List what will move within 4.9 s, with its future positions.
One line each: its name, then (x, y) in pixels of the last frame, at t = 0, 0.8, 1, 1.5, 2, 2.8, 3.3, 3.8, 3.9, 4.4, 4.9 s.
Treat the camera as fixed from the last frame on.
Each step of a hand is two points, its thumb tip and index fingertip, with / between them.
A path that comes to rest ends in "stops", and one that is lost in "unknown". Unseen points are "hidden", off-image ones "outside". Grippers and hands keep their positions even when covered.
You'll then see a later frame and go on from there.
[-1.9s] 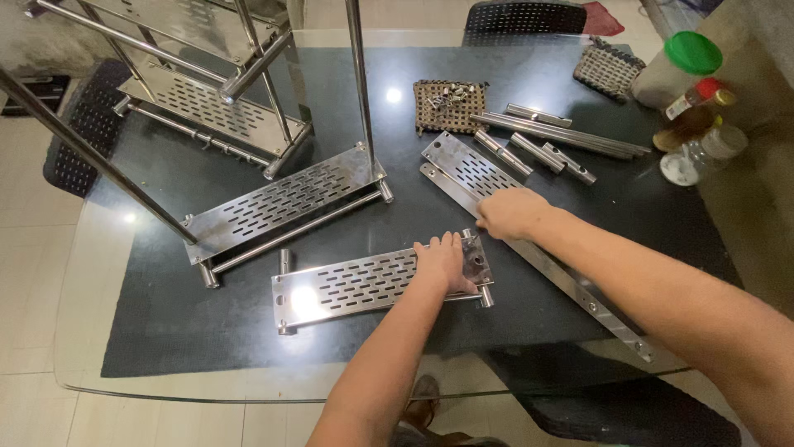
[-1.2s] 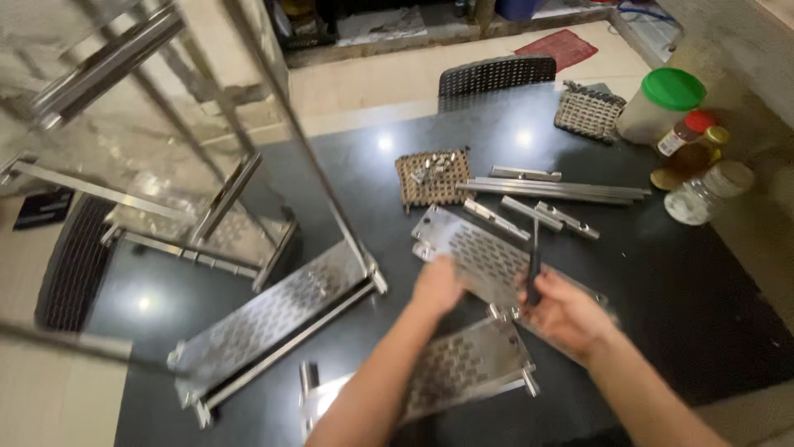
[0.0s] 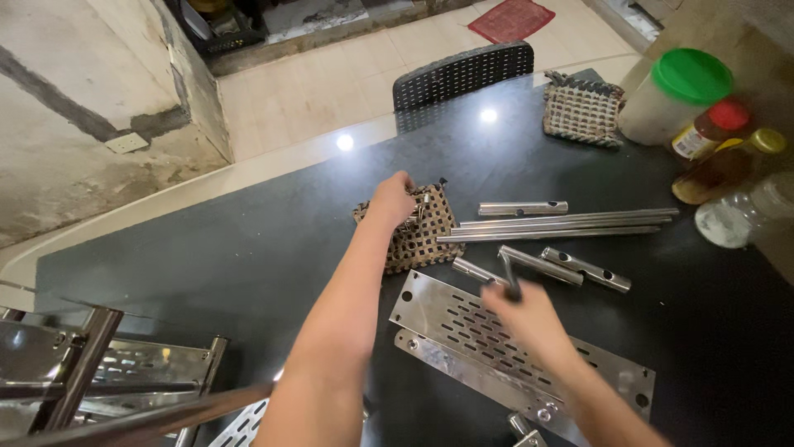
black-handled screwdriver: (510, 279) (431, 197) (433, 193) (431, 201) (446, 260) (399, 422) (416, 420) outside outside outside outside
slotted steel shelf with short end tubes and rail: (528, 436) (528, 436) (528, 436) (528, 436) (528, 436) (528, 436) (528, 436) outside outside outside outside
left hand: (406, 195)/(409, 184) (409, 197)/(411, 198) (407, 196)/(411, 198) (403, 193)/(404, 190) (360, 373)/(359, 359) outside (354, 444)/(366, 430) outside outside outside outside
right hand: (486, 298)/(492, 309) (434, 211)/(437, 206) (434, 210)/(438, 202) (436, 213)/(441, 205) (441, 275)/(445, 273) (402, 445)/(413, 426) outside/(413, 436) outside outside outside outside

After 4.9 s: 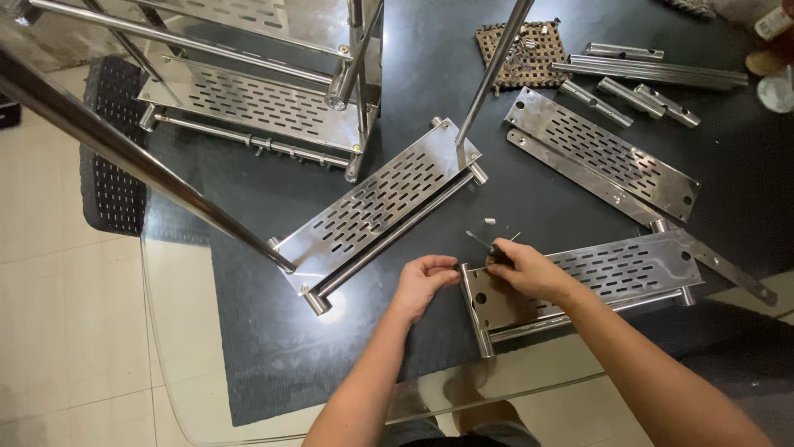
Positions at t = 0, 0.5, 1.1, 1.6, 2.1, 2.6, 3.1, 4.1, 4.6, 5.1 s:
black-handled screwdriver: (493, 250) (493, 247) (495, 246) (497, 245) (499, 247) (490, 253) (484, 264) (493, 269) (485, 255) (482, 252)
left hand: (453, 273)/(455, 261) (443, 264)/(448, 254) (438, 259)/(444, 249) (449, 267)/(446, 253) (467, 283)/(466, 270) (467, 282)/(466, 251) (467, 282)/(464, 253) (472, 282)/(470, 254) (477, 284)/(471, 256) (478, 280)/(469, 256)

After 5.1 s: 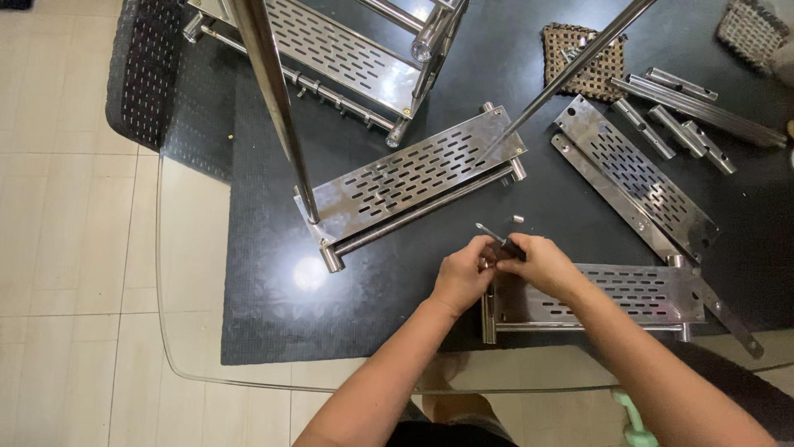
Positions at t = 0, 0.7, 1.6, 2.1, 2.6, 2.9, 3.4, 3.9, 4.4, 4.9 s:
black-handled screwdriver: (502, 242) (507, 253) (521, 247) (520, 245) (517, 240) (518, 236) (516, 241) (499, 234) (496, 232) (534, 260)
left hand: (494, 268)/(491, 243) (503, 298)/(491, 254) (503, 297)/(499, 257) (504, 294)/(499, 256) (500, 289)/(495, 250) (499, 288)/(496, 249) (503, 280)/(496, 241) (498, 274)/(485, 248) (492, 272)/(491, 240) (489, 270)/(485, 240)
right hand: (500, 266)/(506, 258) (508, 275)/(514, 272) (521, 271)/(517, 267) (518, 270)/(516, 268) (516, 264)/(512, 259) (515, 261)/(512, 256) (515, 263)/(515, 259) (496, 258)/(502, 244) (491, 254)/(505, 237) (551, 278)/(547, 255)

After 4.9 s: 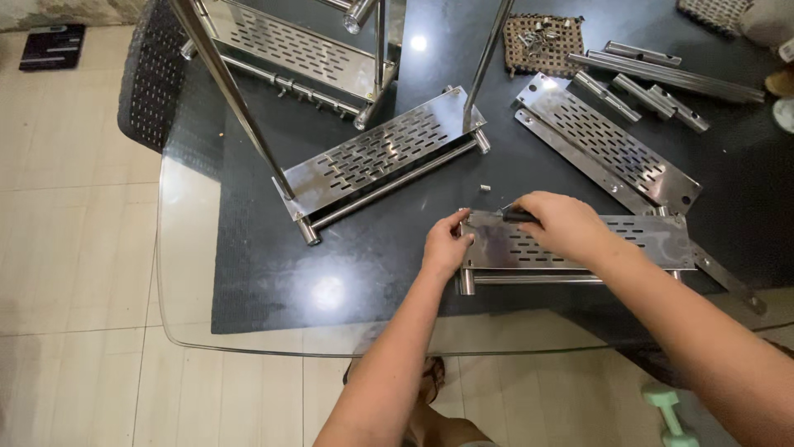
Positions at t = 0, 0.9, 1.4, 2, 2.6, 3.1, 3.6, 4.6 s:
black-handled screwdriver: (506, 215) (492, 218) (481, 216) (478, 217) (473, 215) stops
right hand: (524, 229)/(519, 209) (506, 227)/(506, 217) (503, 217)/(489, 202) (497, 220)/(481, 198) (486, 213)/(480, 198) (496, 216)/(479, 199) (487, 213)/(477, 195) (484, 216)/(487, 200)

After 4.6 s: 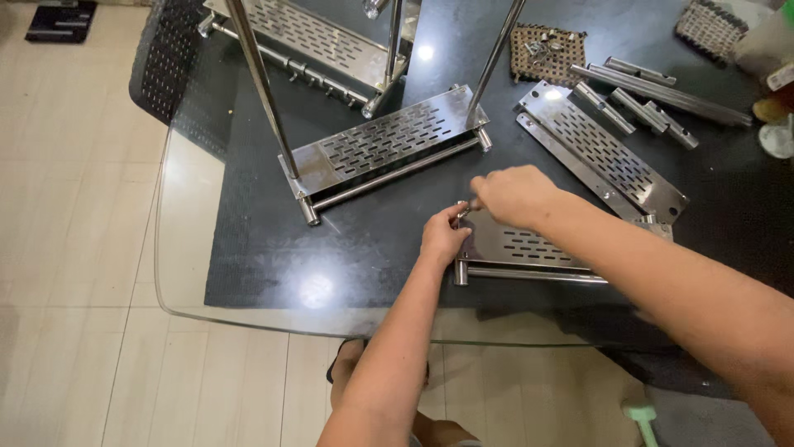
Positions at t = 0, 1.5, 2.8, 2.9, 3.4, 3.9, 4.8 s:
black-handled screwdriver: (473, 206) (475, 201) (508, 191) (504, 192) (518, 192) (506, 259) (504, 263)
small metal spacer sleeve: hidden hidden hidden hidden (447, 251) (454, 266) hidden
left hand: (469, 234)/(463, 206) (466, 231)/(456, 211) (473, 187)/(478, 176) (466, 190)/(467, 178) (445, 264)/(443, 251) (455, 270)/(443, 246) (457, 261)/(453, 242)
right hand: (483, 210)/(487, 194) (484, 206)/(481, 189) (507, 204)/(508, 190) (506, 205)/(506, 189) (500, 207)/(496, 200) (480, 267)/(480, 271) (480, 259)/(479, 260)

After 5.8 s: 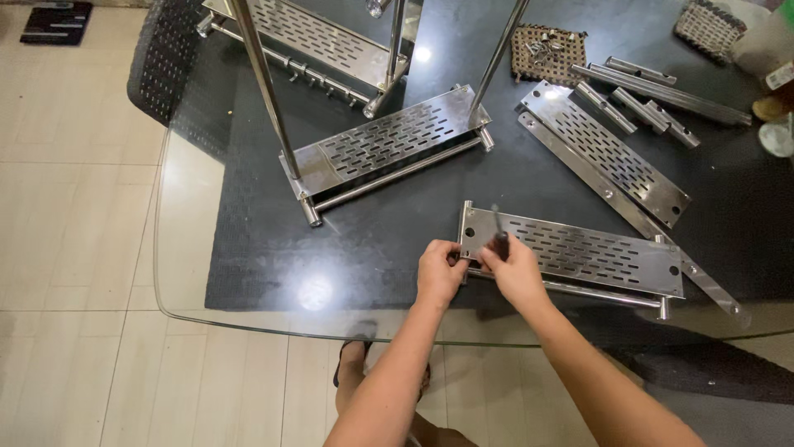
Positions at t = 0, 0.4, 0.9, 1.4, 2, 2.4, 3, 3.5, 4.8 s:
black-handled screwdriver: (500, 237) (519, 263) (516, 259) (508, 242) (480, 240) (483, 243) (476, 251) (477, 248) (595, 186)
slotted steel shelf with short end tubes and rail: (569, 255) (570, 256) (567, 256) (571, 259) (573, 258) (572, 257) (576, 256) (576, 251) (632, 251)
left hand: (465, 259)/(460, 249) (464, 262)/(459, 256) (467, 258)/(452, 240) (469, 263)/(454, 235) (468, 262)/(453, 235) (469, 261)/(456, 235) (469, 259)/(461, 240) (469, 250)/(464, 229) (545, 207)/(551, 196)
right hand: (482, 251)/(486, 249) (497, 258)/(497, 258) (493, 257)/(491, 259) (487, 258)/(492, 258) (473, 254)/(482, 247) (475, 256)/(488, 250) (477, 260)/(482, 254) (492, 261)/(482, 237) (584, 195)/(586, 190)

